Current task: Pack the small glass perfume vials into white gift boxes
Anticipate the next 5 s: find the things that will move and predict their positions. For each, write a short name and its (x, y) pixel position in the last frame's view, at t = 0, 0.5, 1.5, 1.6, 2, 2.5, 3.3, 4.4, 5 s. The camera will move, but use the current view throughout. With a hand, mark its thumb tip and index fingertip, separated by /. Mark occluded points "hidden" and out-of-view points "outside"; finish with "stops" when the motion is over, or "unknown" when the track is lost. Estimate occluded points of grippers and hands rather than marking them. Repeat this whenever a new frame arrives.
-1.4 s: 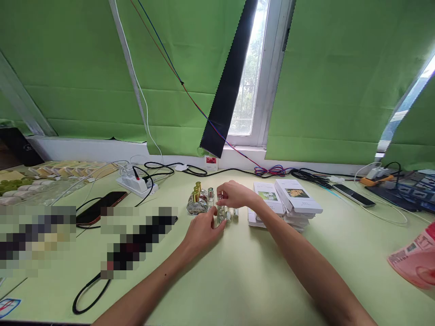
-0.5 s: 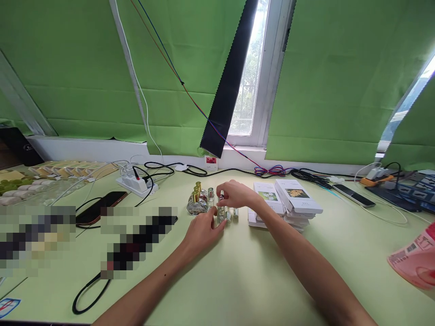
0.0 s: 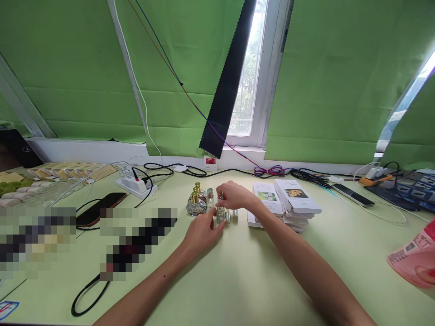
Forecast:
clear glass perfume vial: (221, 215) (221, 214) (221, 214) (221, 214) (221, 214) (222, 214) (221, 215) (219, 207) (218, 201)
left hand: (224, 220)/(218, 219) (224, 220)/(217, 220) (224, 220)/(217, 221) (224, 220)/(217, 222) (224, 221)/(217, 221) (224, 220)/(218, 221) (224, 219)/(218, 219) (221, 216)/(213, 228) (220, 218)/(219, 225)
right hand: (218, 206)/(222, 202) (215, 205)/(223, 201) (214, 204)/(223, 201) (214, 204)/(223, 201) (221, 204)/(218, 201) (218, 205)/(221, 202) (216, 206)/(221, 201) (223, 183)/(223, 183) (229, 190)/(221, 185)

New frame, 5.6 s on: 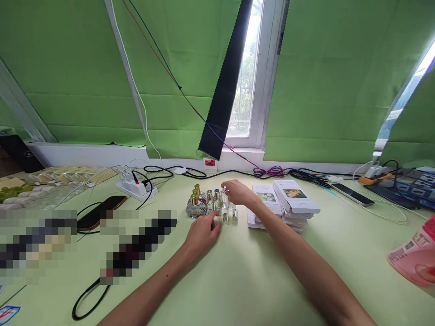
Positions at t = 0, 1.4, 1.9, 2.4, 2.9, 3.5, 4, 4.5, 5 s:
clear glass perfume vial: (224, 202) (225, 208) (224, 213) (223, 215) stops
silver vial cap: (225, 218) (225, 218) (225, 218) (225, 218) (225, 218) (231, 217) stops
right hand: (229, 193)/(222, 191) (225, 196)/(225, 197) (221, 201)/(224, 200) (222, 201)/(225, 209) (236, 211)/(236, 216) (235, 217)/(232, 216) stops

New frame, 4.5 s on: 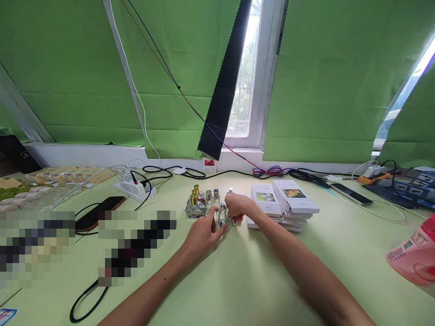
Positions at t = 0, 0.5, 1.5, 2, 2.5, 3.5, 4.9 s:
silver vial cap: (232, 220) (233, 219) (228, 206) (225, 203) (223, 200) stops
left hand: (226, 224)/(220, 212) (226, 224)/(220, 212) (226, 225)/(221, 213) (226, 224)/(221, 213) (225, 224)/(221, 214) (225, 224)/(220, 216) (225, 224)/(220, 220)
right hand: (237, 218)/(233, 219) (235, 216)/(233, 218) (228, 203)/(232, 203) (226, 203)/(227, 202) (223, 199)/(223, 197) (221, 207)/(220, 205) (222, 206)/(221, 205)

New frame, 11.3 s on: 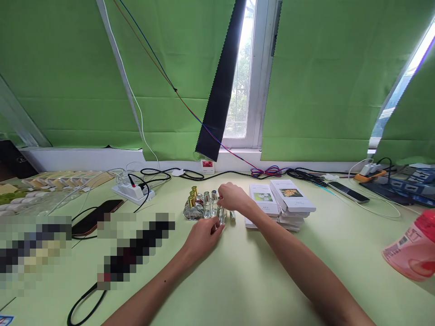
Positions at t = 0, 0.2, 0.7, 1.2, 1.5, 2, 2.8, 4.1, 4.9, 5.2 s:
clear glass perfume vial: hidden hidden (229, 206) (229, 206) (229, 204) (230, 204) (229, 211) (223, 217) stops
silver vial cap: (232, 216) (232, 216) (232, 216) (232, 216) (232, 216) (232, 216) (234, 225) (224, 228) (211, 214) (213, 210)
left hand: (222, 224)/(218, 234) (222, 226)/(222, 227) (221, 228)/(224, 219) (224, 230)/(228, 216) (223, 231)/(227, 216) (223, 231)/(226, 217) (229, 237)/(236, 226) (228, 229)/(229, 227) (219, 216)/(216, 213) (219, 215)/(215, 208)
right hand: (221, 203)/(221, 199) (220, 201)/(221, 197) (222, 194)/(222, 193) (228, 192)/(225, 188) (231, 194)/(227, 192) (234, 196)/(229, 193) (234, 202)/(231, 201) (219, 209)/(226, 213) (218, 213)/(222, 217) (217, 204)/(220, 205)

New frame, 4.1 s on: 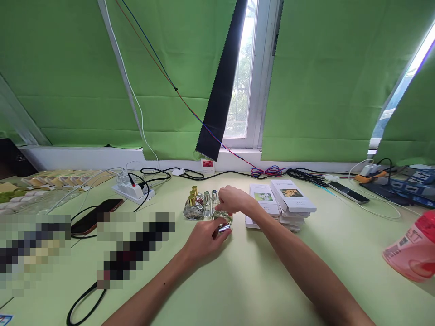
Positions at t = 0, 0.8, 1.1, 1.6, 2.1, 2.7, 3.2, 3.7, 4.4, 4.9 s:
silver vial cap: (224, 228) (211, 214) (213, 210) (220, 205) stops
left hand: (228, 229)/(229, 227) (219, 215)/(217, 213) (220, 214)/(215, 208) (223, 220)/(219, 211) (221, 219)/(217, 216) stops
right hand: (219, 209)/(226, 213) (218, 213)/(222, 217) (217, 203)/(220, 205) (223, 202)/(222, 203) (218, 211)/(220, 207) (219, 210)/(221, 206) (215, 208)/(221, 204) (223, 211)/(217, 210) (216, 210)/(219, 207) (217, 211)/(220, 207)

